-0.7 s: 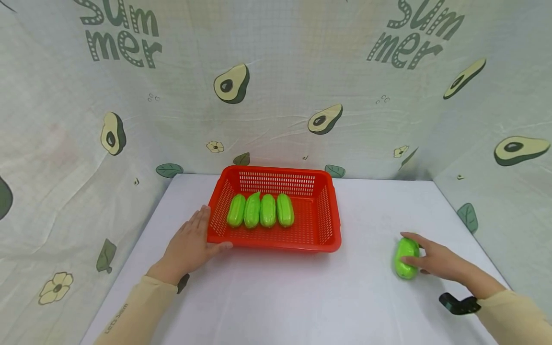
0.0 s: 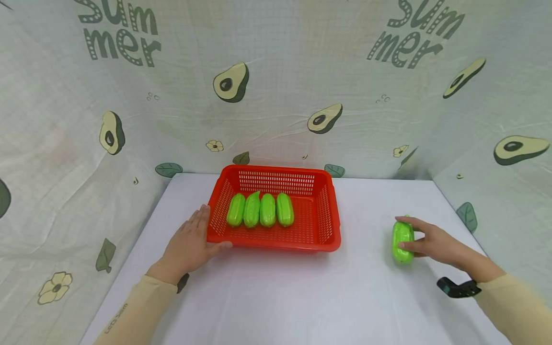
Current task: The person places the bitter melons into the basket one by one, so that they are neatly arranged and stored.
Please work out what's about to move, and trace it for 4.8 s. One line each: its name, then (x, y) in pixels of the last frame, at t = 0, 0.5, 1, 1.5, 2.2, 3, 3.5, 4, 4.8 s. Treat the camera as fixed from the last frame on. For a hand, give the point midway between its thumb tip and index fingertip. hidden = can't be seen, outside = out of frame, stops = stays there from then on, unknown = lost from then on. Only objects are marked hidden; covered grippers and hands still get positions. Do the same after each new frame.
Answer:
green bitter melon: (403, 241) (378, 203) (327, 187) (300, 195) (302, 204) (300, 207) stops
right hand: (403, 236) (377, 197) (322, 182) (294, 191) (295, 200) stops

